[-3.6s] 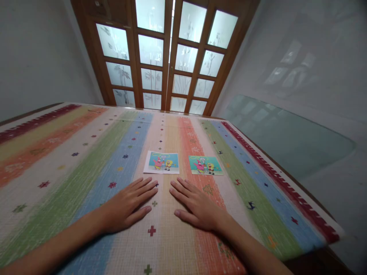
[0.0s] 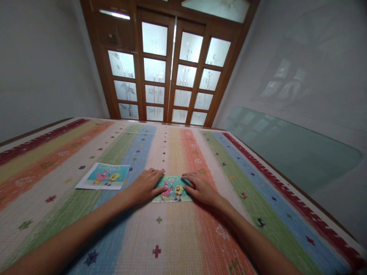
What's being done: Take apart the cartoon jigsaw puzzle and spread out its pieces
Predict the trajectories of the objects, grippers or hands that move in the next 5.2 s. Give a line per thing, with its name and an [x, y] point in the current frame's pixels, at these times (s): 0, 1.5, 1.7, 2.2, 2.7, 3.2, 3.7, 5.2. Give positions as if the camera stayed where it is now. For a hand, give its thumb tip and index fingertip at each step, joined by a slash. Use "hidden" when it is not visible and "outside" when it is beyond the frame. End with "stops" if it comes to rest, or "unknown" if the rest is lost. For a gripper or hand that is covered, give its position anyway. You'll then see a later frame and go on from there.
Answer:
cartoon jigsaw puzzle: [173, 189] [171, 200] [172, 202] [172, 201] [173, 191] [173, 190] [172, 192] [173, 193]
left hand: [167, 188]/[166, 174] [171, 201]/[169, 187] [171, 201]/[168, 190] [171, 199]/[167, 195] [164, 188]/[169, 187] [164, 185]/[169, 185] [171, 185]/[172, 187] [167, 183]/[172, 182]
right hand: [184, 186]/[180, 180] [180, 198]/[181, 188] [180, 198]/[182, 189] [180, 194]/[175, 189] [184, 190]/[176, 187] [182, 187]/[176, 184] [180, 186]/[176, 182] [180, 180]/[178, 182]

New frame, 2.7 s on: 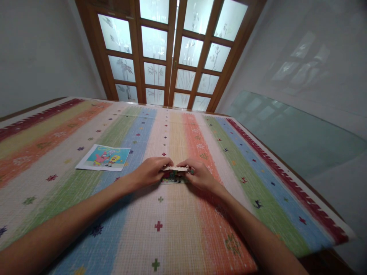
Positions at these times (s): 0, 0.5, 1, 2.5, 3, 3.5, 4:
left hand: [164, 171]/[170, 170] [165, 169]/[170, 168] [172, 169]/[173, 171] [167, 166]/[173, 165] [175, 169]/[178, 169] stops
right hand: [185, 174]/[177, 170] [183, 171]/[177, 167] [181, 169]/[177, 166] [182, 164]/[179, 166] [179, 165]/[178, 169] stops

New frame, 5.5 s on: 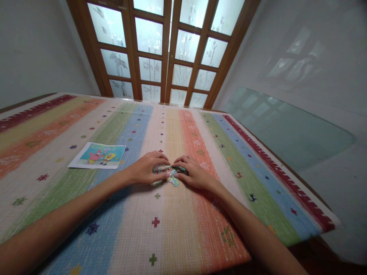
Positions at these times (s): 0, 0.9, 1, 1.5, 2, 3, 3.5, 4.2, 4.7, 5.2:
left hand: [168, 176]/[170, 169] [163, 175]/[170, 172] [164, 174]/[170, 172] [160, 166]/[166, 167] [157, 175]/[159, 173] [158, 173]/[160, 173] [159, 164]/[163, 165] [166, 169]/[166, 175] [154, 161]/[158, 162] [145, 178]/[148, 172]
right hand: [175, 176]/[170, 170] [177, 176]/[171, 169] [176, 175]/[171, 170] [179, 165]/[173, 161] [174, 177]/[170, 166] [176, 170]/[171, 166] [174, 171]/[170, 170] [173, 172]/[169, 173] [180, 166]/[175, 166] [179, 165]/[177, 165]

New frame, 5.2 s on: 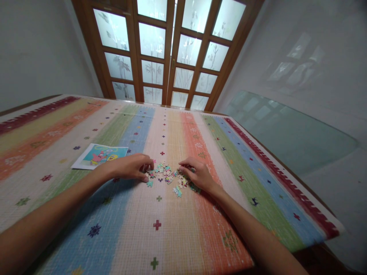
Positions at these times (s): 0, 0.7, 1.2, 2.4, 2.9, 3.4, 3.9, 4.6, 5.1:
cartoon jigsaw puzzle: [169, 176] [171, 177] [171, 177] [170, 176] [170, 176] [171, 176] [177, 177] [174, 174] [174, 174]
left hand: [147, 180]/[150, 174] [153, 165]/[156, 167] [154, 177]/[157, 172] [151, 166]/[155, 171] [151, 167]/[155, 172] [157, 167]/[159, 170] [173, 186]/[177, 185] [177, 193]/[181, 195] [176, 198]/[175, 196]
right hand: [180, 168]/[179, 168] [189, 183]/[186, 177] [194, 190]/[187, 173] [184, 173]/[185, 174] [185, 172]/[183, 174] [185, 170]/[181, 169] [184, 172]/[182, 172] [185, 169]/[183, 171] [186, 169]/[183, 170]

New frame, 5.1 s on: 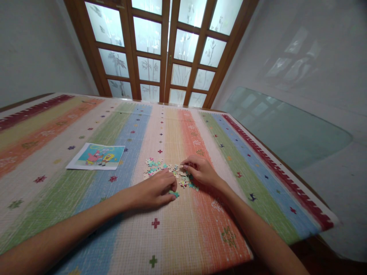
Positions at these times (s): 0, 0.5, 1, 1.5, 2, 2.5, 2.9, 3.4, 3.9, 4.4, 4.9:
cartoon jigsaw puzzle: [172, 172] [176, 174] [175, 173] [172, 175] [174, 174] [174, 175] [175, 176] [179, 175] [179, 175] [176, 175] [175, 175]
left hand: [174, 196]/[173, 194] [169, 181]/[174, 187] [164, 176]/[171, 181] [171, 174]/[173, 169] [173, 174]/[178, 171] [166, 172]/[173, 173] [168, 174]/[173, 175] [172, 181]/[177, 183] [174, 183]/[180, 183] [171, 183]/[170, 165] [171, 181]/[172, 163]
right hand: [184, 167]/[181, 168] [186, 165]/[180, 166] [185, 167]/[179, 165] [175, 176]/[172, 172] [177, 173]/[174, 175] [183, 167]/[178, 166] [183, 168]/[182, 170] [195, 193]/[198, 189] [199, 189]/[200, 188] [188, 187]/[192, 185] [192, 182]/[185, 166]

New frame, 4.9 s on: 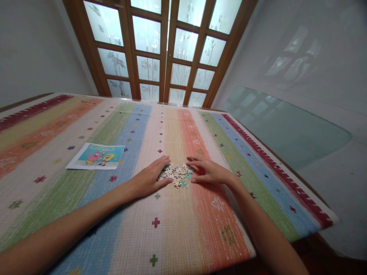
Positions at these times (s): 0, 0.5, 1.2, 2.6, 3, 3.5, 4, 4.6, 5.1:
cartoon jigsaw puzzle: [175, 174] [174, 173] [171, 173] [146, 176] [158, 174] [166, 175] [168, 173] [171, 171] [172, 168]
left hand: [171, 180]/[172, 163] [164, 168]/[171, 161] [163, 169]/[168, 161] [139, 141]/[146, 147] [160, 190]/[159, 160] [178, 187]/[172, 162] [178, 186]/[184, 173] [175, 183]/[182, 172] [172, 173]/[179, 168]
right hand: [192, 181]/[184, 165] [186, 175]/[183, 173] [172, 194]/[170, 160] [139, 183]/[143, 161] [184, 154]/[174, 148] [187, 156]/[175, 155] [188, 157]/[175, 156] [186, 158]/[174, 161] [186, 159]/[173, 162]

